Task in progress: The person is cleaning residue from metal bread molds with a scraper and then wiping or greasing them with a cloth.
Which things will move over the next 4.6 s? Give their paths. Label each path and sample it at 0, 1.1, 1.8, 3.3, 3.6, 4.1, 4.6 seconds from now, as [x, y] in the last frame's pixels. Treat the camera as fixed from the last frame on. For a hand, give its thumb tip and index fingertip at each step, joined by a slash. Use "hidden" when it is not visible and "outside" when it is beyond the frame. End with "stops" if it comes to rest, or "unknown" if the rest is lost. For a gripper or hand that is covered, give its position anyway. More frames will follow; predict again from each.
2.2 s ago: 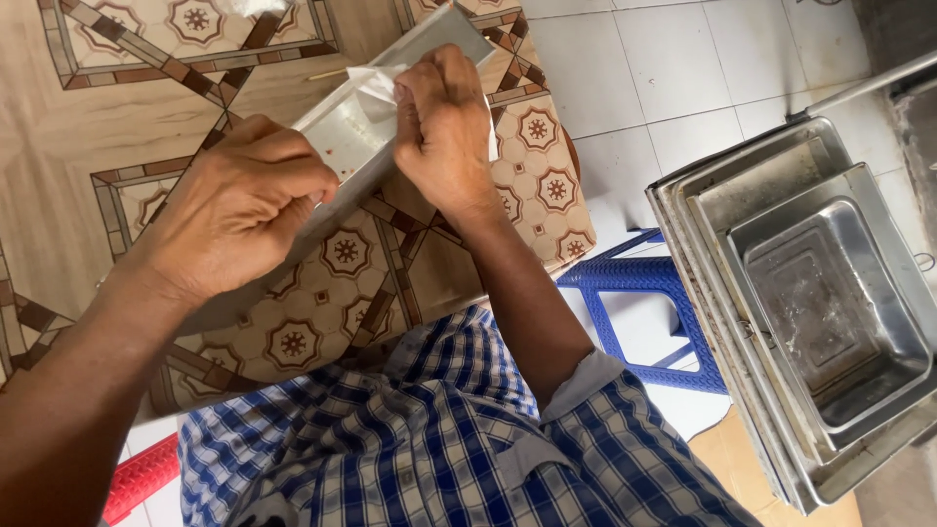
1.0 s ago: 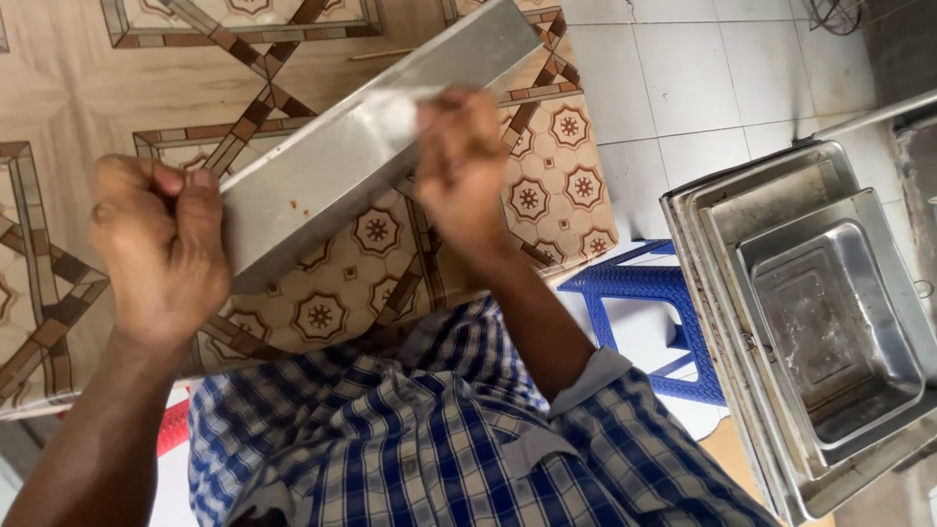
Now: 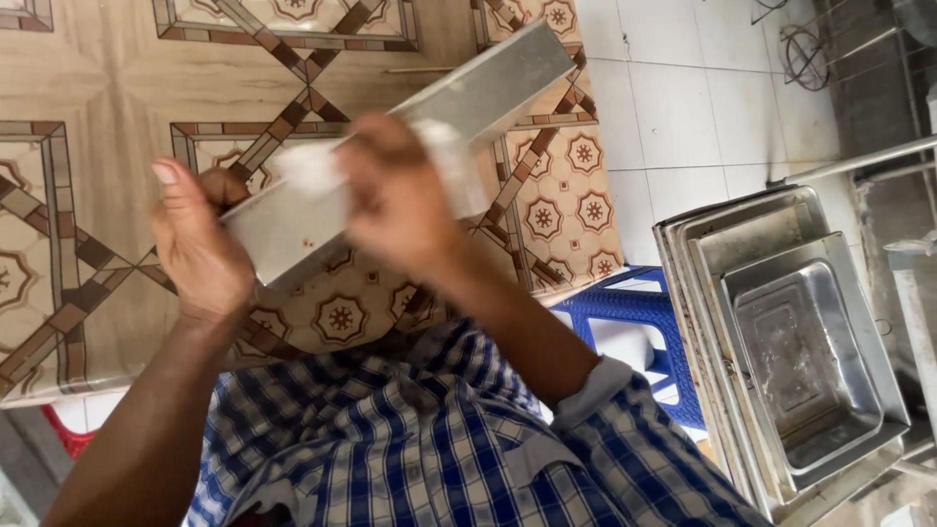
long rectangular metal bread mold: [403, 146] [417, 166] [439, 125] [409, 140] [430, 123] [393, 159] [403, 162]
white wiping cloth: [322, 164] [493, 219] [383, 142] [537, 50] [442, 163] [644, 205] [598, 165]
left hand: [162, 170]/[239, 229] [472, 208]/[485, 183] [310, 166]/[293, 210] [303, 159]/[285, 206] [319, 147]/[297, 164] [372, 246]/[351, 256] [438, 216]/[429, 210]
right hand: [351, 187]/[345, 174] [516, 204]/[522, 163] [414, 181]/[433, 118] [535, 67]/[509, 84] [453, 163]/[433, 165] [656, 190]/[651, 224] [605, 154]/[579, 168]

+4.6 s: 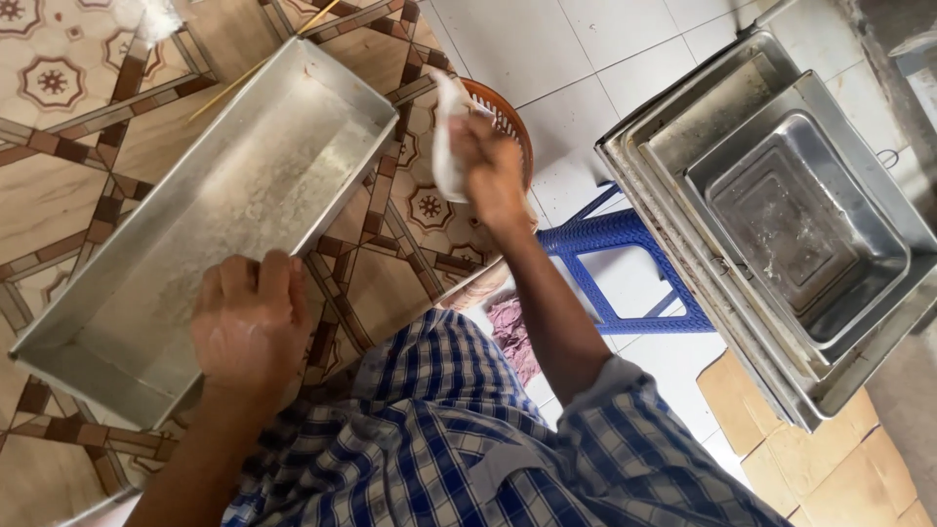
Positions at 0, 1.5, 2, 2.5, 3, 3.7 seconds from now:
long rectangular metal bread mold: [208, 231] [100, 134] outside outside outside outside
white wiping cloth: [448, 135] [308, 179] [238, 32] outside outside outside
left hand: [291, 262]/[278, 260] [66, 215]/[131, 236] outside outside outside outside
right hand: [447, 120]/[431, 145] [296, 67]/[273, 116] [295, 7]/[253, 60] unknown

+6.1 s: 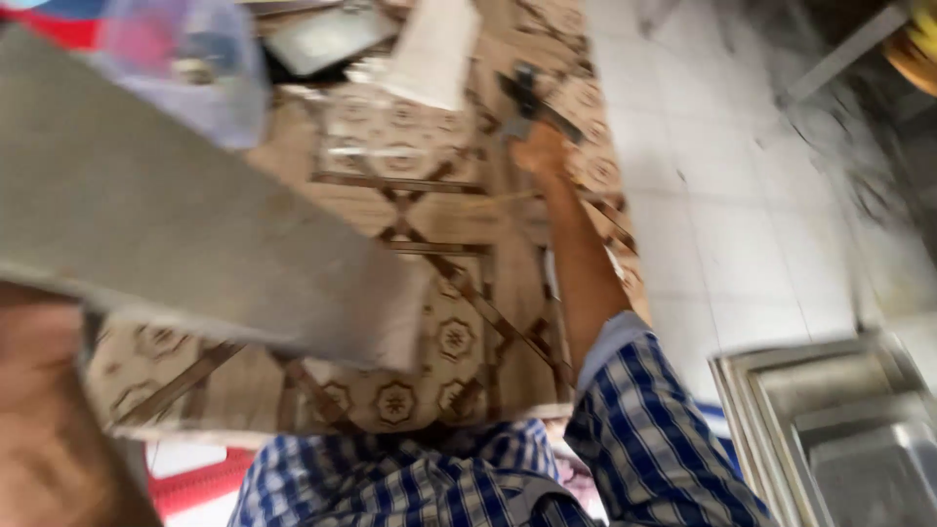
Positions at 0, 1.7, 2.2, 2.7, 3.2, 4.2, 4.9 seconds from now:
long rectangular metal bread mold: hidden [354, 250] [335, 262] [331, 253] [333, 254] [336, 246] [333, 253]
metal scraper with black handle: [520, 105] [655, 292] [545, 168] [540, 262] [515, 274] [377, 308] [426, 222]
right hand: [506, 139]/[531, 133] [645, 291]/[650, 274] [543, 172]/[550, 143] [541, 253]/[553, 245] [512, 267]/[523, 265] [366, 301]/[378, 296] [415, 215]/[435, 207]

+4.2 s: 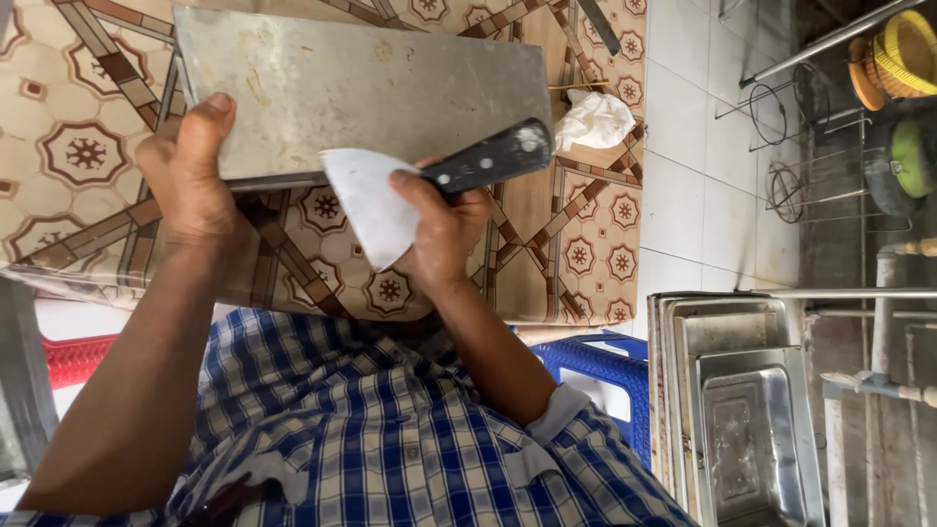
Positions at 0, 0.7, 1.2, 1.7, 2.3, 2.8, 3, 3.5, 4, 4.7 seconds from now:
long rectangular metal bread mold: [359, 100] [361, 106] [366, 103] [363, 104] [374, 105] [373, 104] [377, 111] [390, 107] stops
metal scraper with black handle: [417, 187] [485, 96] [505, 72] [475, 72] [535, 79] [536, 65] [445, 65] [386, 49] [440, 66] [403, 106]
left hand: [228, 103]/[188, 117] [237, 103]/[216, 147] [241, 103]/[233, 139] [241, 102]/[223, 147] [250, 108]/[255, 137] [250, 109]/[251, 128] [251, 113]/[250, 133] [259, 104]/[233, 121] [263, 102]/[259, 127] [265, 113]/[263, 136]
right hand: [396, 176]/[412, 173] [461, 87]/[487, 83] [461, 65]/[485, 66] [443, 67]/[465, 67] [474, 71]/[502, 62] [478, 66]/[501, 62] [406, 63]/[431, 57] [344, 56]/[357, 58] [375, 86]/[400, 78] [362, 113]/[379, 110]

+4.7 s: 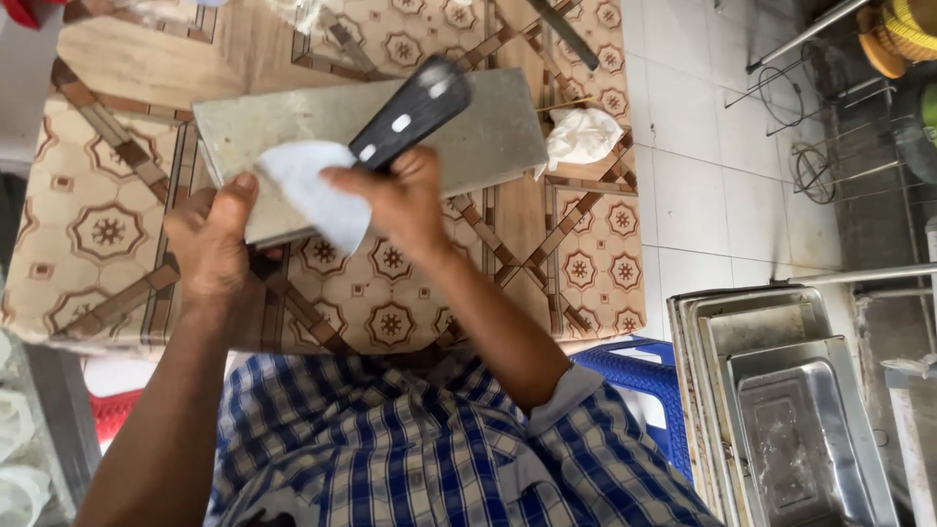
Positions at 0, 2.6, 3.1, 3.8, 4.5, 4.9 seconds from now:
long rectangular metal bread mold: [369, 149] [353, 149] [338, 152] [338, 152] [348, 148] [345, 139]
white wiping cloth: [583, 136] [516, 103] [387, 132] [398, 124] [428, 104] [366, 72]
metal scraper with black handle: [351, 164] [514, 50] stops
left hand: [252, 175]/[255, 195] [177, 139]/[183, 182] [168, 149]/[191, 180] [173, 164]/[169, 178] [192, 163]/[205, 171] [171, 148]/[188, 188]
right hand: [337, 165]/[352, 160] [523, 109]/[522, 101] [397, 150]/[389, 135] [429, 138]/[418, 121] [439, 132]/[421, 116] [384, 103]/[362, 64]

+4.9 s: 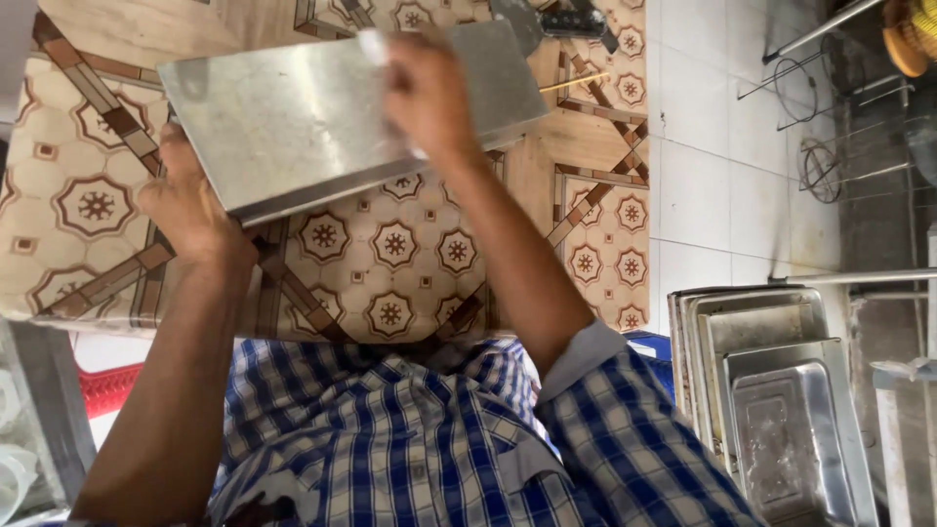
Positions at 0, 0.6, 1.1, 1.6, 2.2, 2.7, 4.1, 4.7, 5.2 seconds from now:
long rectangular metal bread mold: [351, 120] [419, 151] [429, 149] [435, 148] [418, 166] [397, 158] [430, 112] [731, 99] [684, 20]
white wiping cloth: [376, 50] [563, 174] [307, 166] [285, 203] [373, 135] [464, 86] [489, 198] outside outside
left hand: [169, 126]/[187, 169] [235, 190]/[223, 159] [273, 178]/[251, 163] [279, 178]/[256, 170] [278, 183]/[267, 199] [250, 167]/[218, 173] [293, 39]/[300, 119] outside outside/[590, 67]
right hand: [393, 83]/[371, 40] [577, 141]/[588, 127] [333, 194]/[312, 190] [302, 238]/[281, 244] [380, 145]/[378, 147] [481, 112]/[479, 112] [510, 177]/[504, 160] outside outside

